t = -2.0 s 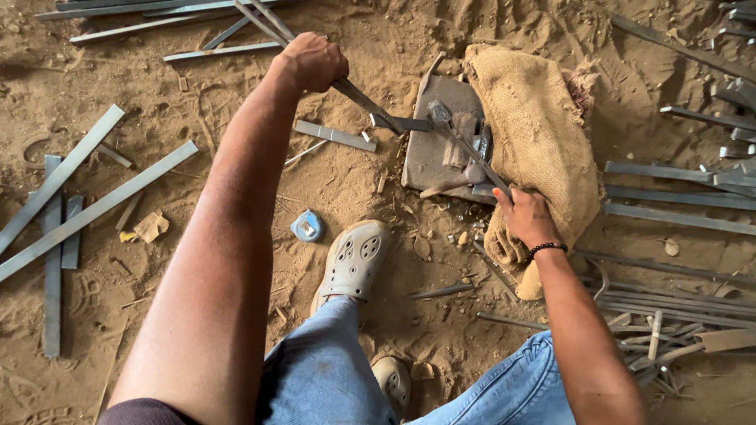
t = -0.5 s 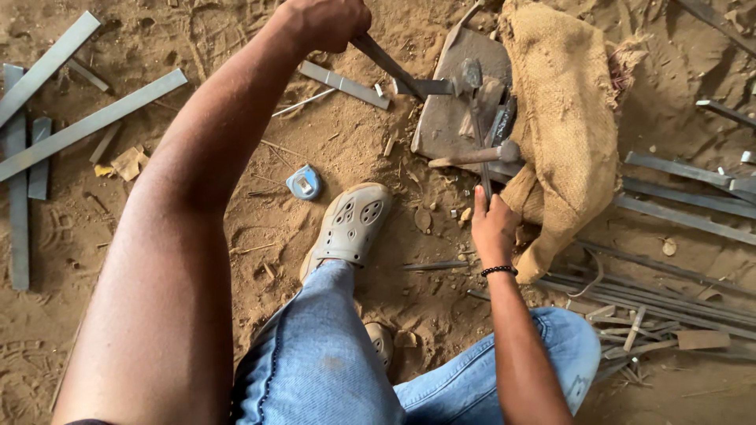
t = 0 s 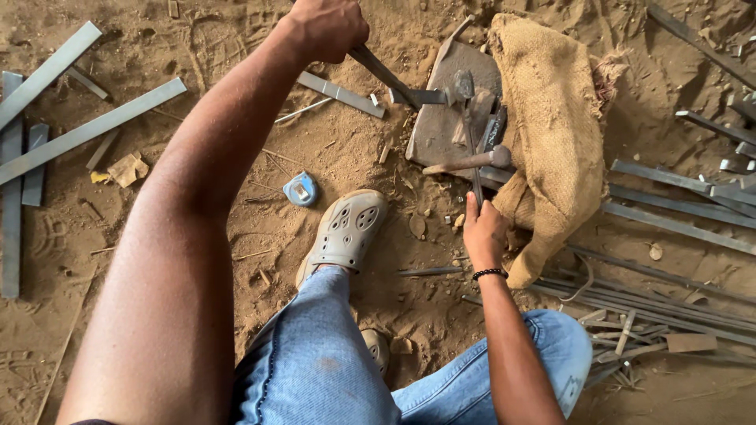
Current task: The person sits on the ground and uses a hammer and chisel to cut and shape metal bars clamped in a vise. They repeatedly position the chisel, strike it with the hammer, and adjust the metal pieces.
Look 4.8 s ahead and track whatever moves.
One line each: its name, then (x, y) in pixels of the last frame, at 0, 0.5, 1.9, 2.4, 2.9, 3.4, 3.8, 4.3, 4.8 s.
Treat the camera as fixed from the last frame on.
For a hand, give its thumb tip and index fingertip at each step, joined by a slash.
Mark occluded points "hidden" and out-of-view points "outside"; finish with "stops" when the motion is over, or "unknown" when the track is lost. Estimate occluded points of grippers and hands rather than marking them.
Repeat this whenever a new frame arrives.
long metal tongs: (359, 53) (346, 57) (368, 123) (375, 120) (377, 99) (372, 109) (368, 100) (378, 97) (402, 71)
short flat metal bar: (423, 97) (407, 98) (541, 83) (546, 103) (541, 119) (537, 116) (535, 114) (513, 111) (507, 107)
chisel with long metal handle: (472, 161) (478, 154) (448, 192) stops
left hand: (347, 29)/(344, 40) (338, 45)/(327, 53) (374, 145)/(377, 141) (371, 139)/(377, 118) (363, 111)/(377, 81) (351, 111)/(368, 96) (354, 113)/(366, 88) (401, 105)/(397, 98) (410, 91)/(384, 77)
right hand: (470, 193)/(476, 216) (473, 193)/(477, 219) (651, 59)/(631, 51) (625, 91)/(601, 86) (606, 89)/(589, 91) (608, 86)/(590, 92) (596, 79)/(581, 88) (517, 116)/(539, 80) (525, 142)/(530, 135)

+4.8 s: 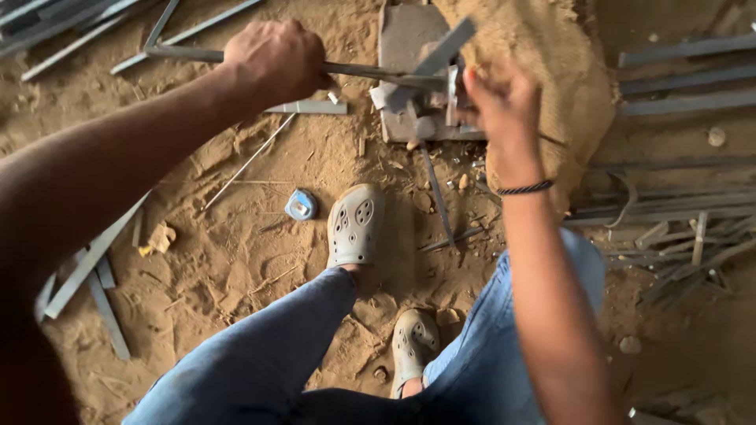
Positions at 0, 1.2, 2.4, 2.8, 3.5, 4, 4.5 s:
long metal tongs: (319, 67) (313, 66) (338, 93) (342, 97) (342, 95) stops
short flat metal bar: (439, 54) (411, 88) (438, 92) (437, 86) stops
chisel with long metal handle: (431, 171) (501, 145) (504, 156) (493, 146) (487, 145) (480, 144) (478, 148)
left hand: (332, 83)/(308, 79) (319, 64)/(302, 72) (351, 95)/(334, 99) (349, 97)/(333, 102) (351, 97)/(335, 100) stops
right hand: (472, 82)/(478, 72) (485, 188)/(488, 206) (496, 214)/(476, 236) (482, 200)/(463, 221) (473, 200)/(457, 224) (466, 202)/(454, 229) (467, 201)/(455, 230)

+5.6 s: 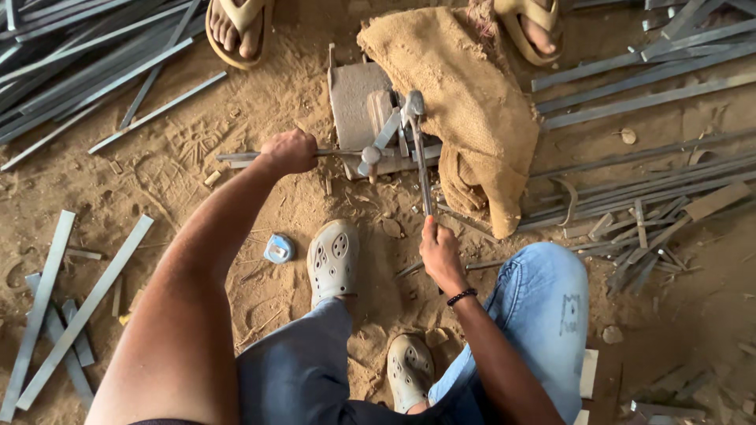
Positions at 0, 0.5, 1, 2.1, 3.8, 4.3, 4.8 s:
long metal tongs: (310, 152) (308, 152) (305, 120) (287, 137) (300, 124) (306, 134) (323, 161)
short flat metal bar: (383, 137) (380, 140) (347, 70) (346, 92) (376, 114) (384, 114) (391, 126)
chisel with long metal handle: (422, 175) (431, 172) (441, 189) (443, 146) (429, 149) (429, 149) (447, 140)
left hand: (314, 154)/(304, 157) (313, 150)/(304, 154) (312, 135)/(307, 138) (305, 128)/(297, 133) (308, 135)/(303, 130) (328, 142)/(312, 140) (333, 156)/(322, 155)
right hand: (428, 217)/(426, 246) (437, 212)/(431, 236) (441, 211)/(426, 232) (432, 187)/(436, 202) unknown

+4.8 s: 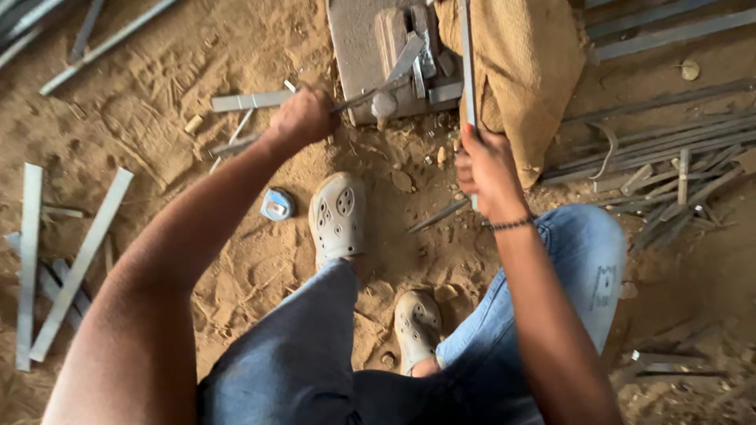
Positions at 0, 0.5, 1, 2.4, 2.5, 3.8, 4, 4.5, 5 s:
long metal tongs: (321, 113) (330, 118) (329, 114) (323, 112) (324, 115) (311, 111) (311, 102) (296, 86) (311, 70)
short flat metal bar: (400, 68) (405, 72) (406, 69) (398, 73) (398, 72) (367, 64) (359, 39) (334, 13) (387, 41)
chisel with long metal handle: (470, 94) (465, 118) (455, 123) (447, 119) (446, 118) (457, 123) (459, 120) (456, 122) (464, 118)
left hand: (333, 107)/(321, 105) (335, 117)/(323, 116) (333, 115)/(320, 114) (335, 116)/(320, 113) (336, 116)/(320, 112) (321, 129)/(309, 133) (321, 119)/(300, 122) (308, 99)/(284, 105) (319, 76)/(309, 81)
right hand: (466, 131)/(466, 152) (462, 163)/(454, 177) (456, 168)/(443, 171) (450, 167)/(442, 172) (450, 167)/(444, 178) (458, 145)/(451, 160) (457, 147)/(439, 152) (456, 148)/(436, 151) (462, 149)/(449, 153)

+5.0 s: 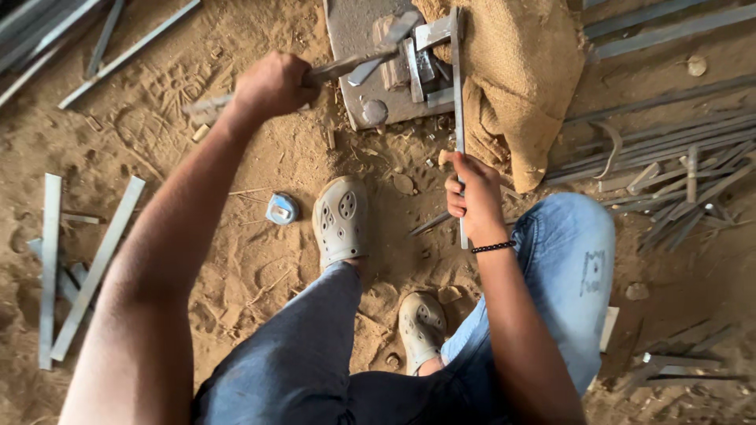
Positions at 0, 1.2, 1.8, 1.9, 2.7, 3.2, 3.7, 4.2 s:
long metal tongs: (307, 78) (332, 80) (332, 104) (333, 121) (309, 141) (317, 141) (326, 140) (320, 132)
short flat metal bar: (384, 48) (441, 29) (455, 22) (435, 32) (381, 66) (388, 61) (388, 60) (384, 53)
chisel with long metal handle: (459, 128) (466, 188) (466, 188) (466, 188) (476, 102) (493, 85) (492, 132) (440, 118)
left hand: (316, 84)/(306, 88) (350, 89)/(340, 92) (339, 123)/(322, 137) (334, 145)/(309, 166) (318, 155)/(302, 169) (328, 145)/(315, 158) (332, 141)/(320, 150) (328, 142)/(316, 149)
right hand: (459, 158)/(446, 161) (478, 22)/(470, 27) (448, 7)/(427, 13) (432, 24)/(415, 27) (467, 93)/(479, 89) (470, 50)/(494, 59) (499, 122)/(486, 157) (447, 187)/(444, 183)

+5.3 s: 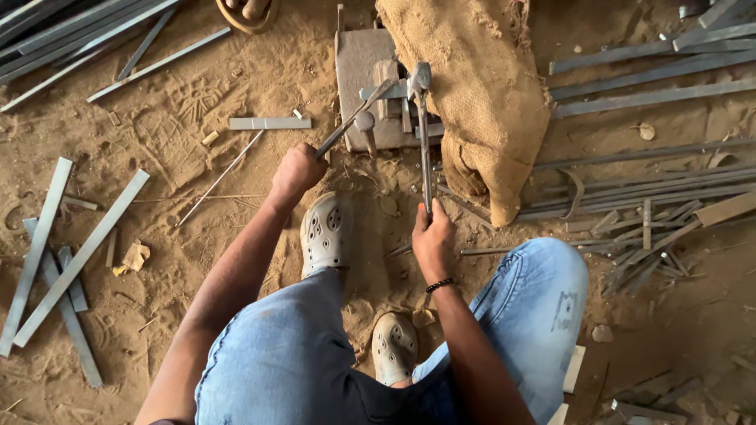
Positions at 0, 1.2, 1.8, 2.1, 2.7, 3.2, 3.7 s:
right hand: (420, 206)/(424, 208) (423, 201)/(436, 178) stops

